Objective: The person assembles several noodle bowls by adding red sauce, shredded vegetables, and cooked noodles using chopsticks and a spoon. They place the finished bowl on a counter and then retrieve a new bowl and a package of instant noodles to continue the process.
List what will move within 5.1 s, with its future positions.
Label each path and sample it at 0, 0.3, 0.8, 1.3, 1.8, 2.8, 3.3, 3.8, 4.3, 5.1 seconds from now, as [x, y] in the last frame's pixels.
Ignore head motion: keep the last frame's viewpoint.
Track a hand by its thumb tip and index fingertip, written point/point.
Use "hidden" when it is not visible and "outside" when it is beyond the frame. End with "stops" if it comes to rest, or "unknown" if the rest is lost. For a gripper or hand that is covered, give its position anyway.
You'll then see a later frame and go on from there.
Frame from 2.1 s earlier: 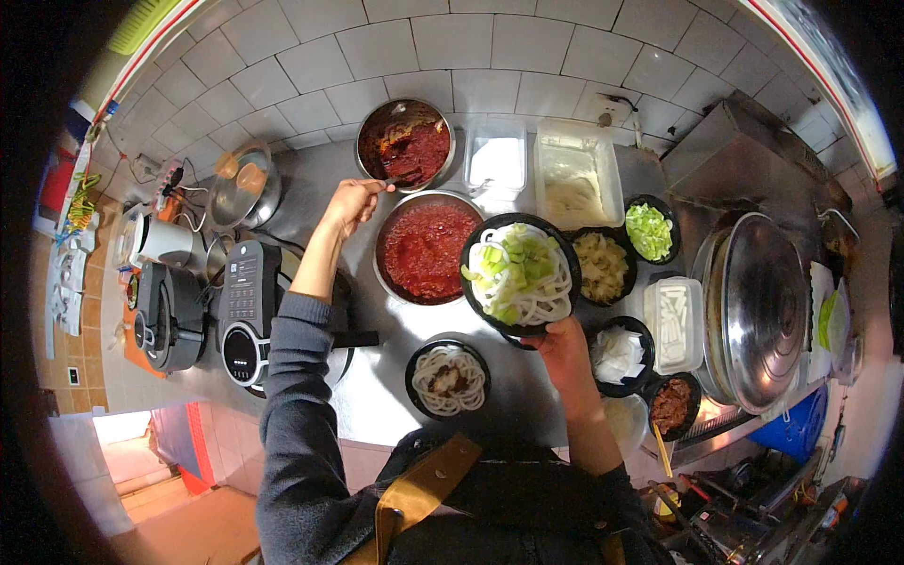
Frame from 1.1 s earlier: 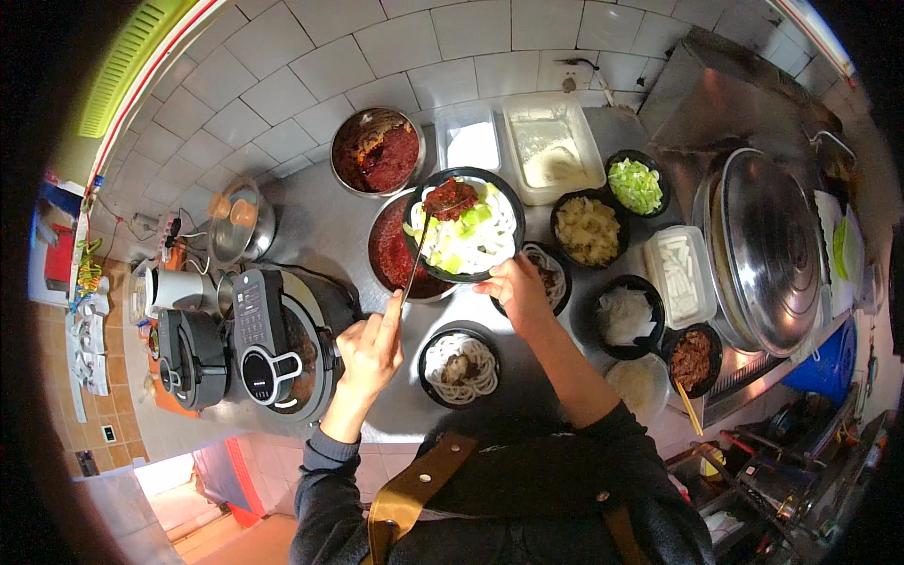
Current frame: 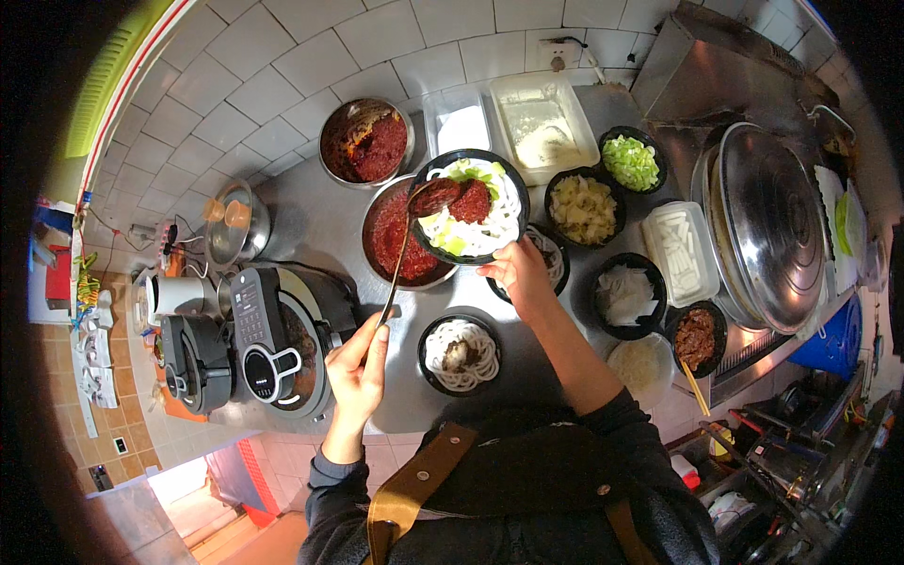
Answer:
black bowl of noodles with chopped greens: [468, 206] [471, 209] [477, 206] [479, 207] [486, 205] [573, 248] [575, 248] [572, 244] [562, 217] [557, 212]
long metal sauce ladle: [404, 251] [426, 254] [420, 246] [426, 249] [399, 235] [370, 191] stops
small metal seasoning spoon: hidden hidden hidden hidden hidden [448, 157] [436, 161] [431, 156] [453, 139] [487, 129]
left hand: [385, 329]/[384, 309] [402, 315]/[408, 301] [392, 309]/[399, 297] [393, 309]/[401, 294] [356, 305]/[370, 294] [443, 169]/[441, 159] [415, 166]/[418, 167] [398, 170]/[404, 168] [399, 149]/[409, 147] [437, 188]/[449, 176]
right hand: [499, 248]/[494, 234] [504, 251]/[496, 232] [509, 248]/[502, 226] [510, 249]/[504, 228] [516, 247]/[510, 228] [598, 302]/[600, 267] [602, 301]/[599, 277] [602, 295]/[597, 270] [587, 267]/[584, 247] [580, 257]/[576, 238]

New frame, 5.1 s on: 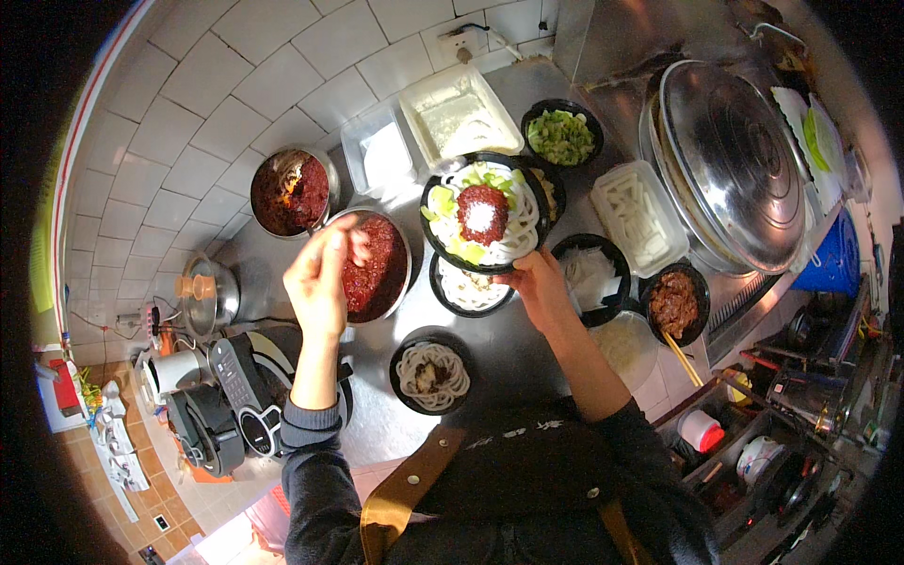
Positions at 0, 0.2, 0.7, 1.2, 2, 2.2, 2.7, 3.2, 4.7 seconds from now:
black bowl of noodles with chopped greens: [484, 213] [508, 229] [547, 244] [538, 214] [519, 188] [529, 200] [552, 215] [535, 195] [529, 200]
small metal seasoning spoon: [389, 152] [397, 147] [466, 149] [439, 136] [438, 148] [429, 129] [465, 148] [440, 132] [378, 183]
left hand: [338, 237]/[350, 220] [350, 166]/[367, 160] [452, 148]/[459, 151] [405, 139]/[417, 137] [378, 167]/[396, 159] [384, 140]/[398, 138] [445, 145]/[455, 146] [405, 134]/[418, 132] [375, 210]/[370, 187]
right hand: [518, 255]/[513, 234] [541, 276]/[537, 253] [576, 294]/[575, 263] [570, 265]/[567, 242] [545, 234]/[542, 216] [557, 246]/[554, 226] [577, 267]/[577, 242] [564, 242]/[562, 224] [559, 251]/[555, 229]

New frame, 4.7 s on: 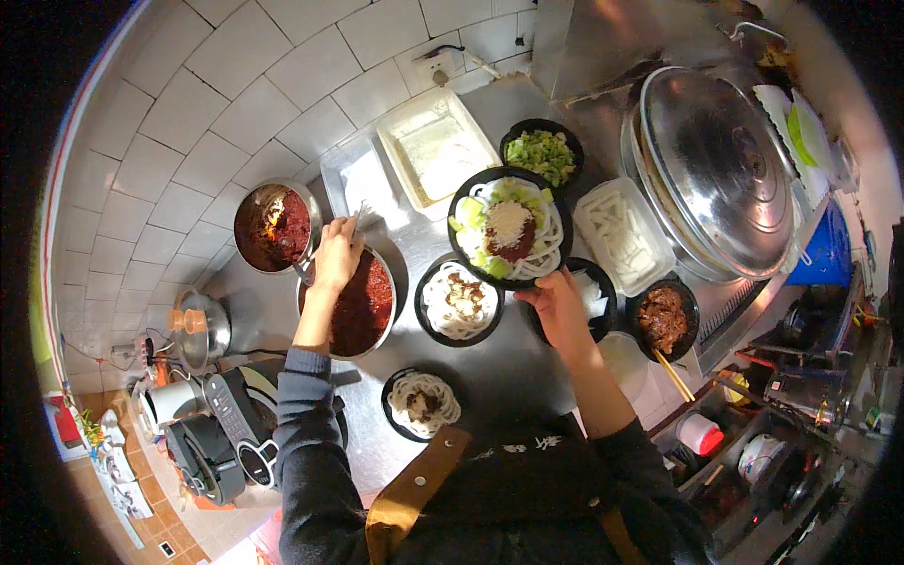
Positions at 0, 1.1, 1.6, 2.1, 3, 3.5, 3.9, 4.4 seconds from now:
black bowl of noodles with chopped greens: [510, 227] [431, 476] [429, 545] outside [267, 552] [222, 516] [210, 498] [218, 515]
left hand: [358, 240]/[353, 218] [385, 500]/[378, 491] outside outside outside/[270, 563] [231, 534]/[226, 525] [210, 511]/[207, 501] [212, 522]/[211, 513]
right hand: [542, 278]/[537, 256] [487, 485]/[470, 455] [483, 537]/[459, 521] outside/[393, 555] [281, 547]/[280, 546] [230, 516]/[231, 512] [222, 508]/[222, 501] [234, 533]/[235, 523]

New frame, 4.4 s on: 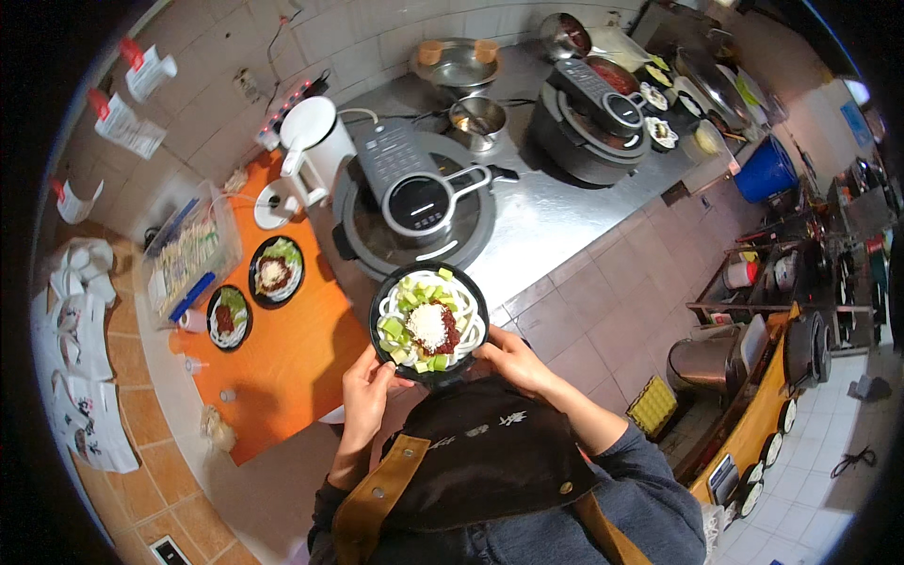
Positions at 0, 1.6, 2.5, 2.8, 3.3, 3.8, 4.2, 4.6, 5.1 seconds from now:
black bowl of noodles with chopped greens: [428, 322] [670, 83] [611, 15] [606, 8] [649, 14] outside outside outside outside
left hand: [390, 363]/[393, 338] [648, 84]/[639, 82] [586, 24]/[578, 28] [580, 18]/[569, 20] [635, 39]/[600, 7] outside outside outside outside
right hand: [475, 347]/[463, 335] [691, 109]/[678, 108] [619, 33]/[608, 38] [617, 27]/[605, 30] [663, 31]/[651, 35] outside outside outside outside

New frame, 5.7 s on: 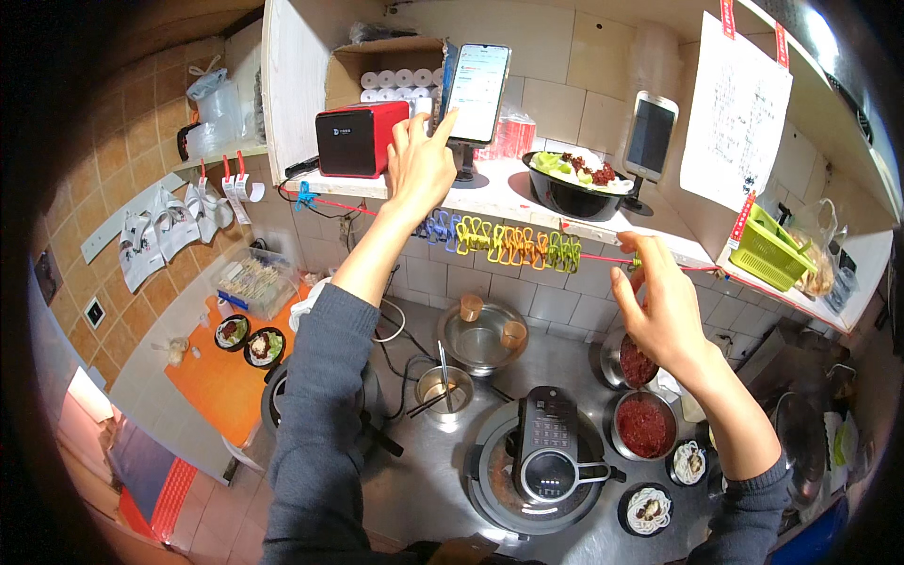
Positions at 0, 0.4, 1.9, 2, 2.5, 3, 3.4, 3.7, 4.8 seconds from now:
left hand: [439, 149]/[448, 119] [428, 154]/[436, 134] [539, 530]/[606, 513] [539, 537]/[606, 522] [522, 542]/[569, 524] [484, 525]/[507, 508] [548, 538]/[613, 537] [549, 549]/[617, 551] [521, 530]/[531, 511]
right hand: [618, 276]/[627, 240] [609, 290]/[619, 269] [569, 532]/[565, 511] [576, 535]/[580, 521] outside outside/[488, 562] [587, 518]/[563, 497] [540, 543]/[515, 532] outside/[511, 543]

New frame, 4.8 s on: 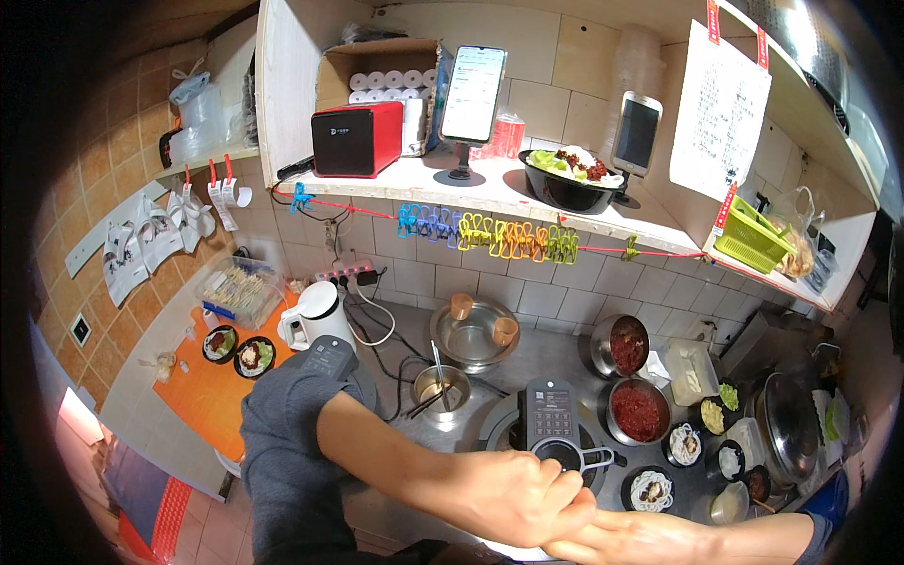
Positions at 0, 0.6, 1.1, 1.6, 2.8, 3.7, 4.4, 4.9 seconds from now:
left hand: [550, 512]/[559, 491] [627, 450]/[658, 412] [570, 545]/[634, 502] [568, 549]/[623, 512] [592, 542]/[662, 537] [477, 412]/[496, 394] unknown
right hand: [575, 550]/[539, 528] [576, 483]/[550, 453] [555, 553]/[530, 538] [564, 560]/[556, 552] [532, 499]/[504, 468] [647, 507]/[628, 474] [658, 514]/[648, 481] [654, 538]/[652, 500]

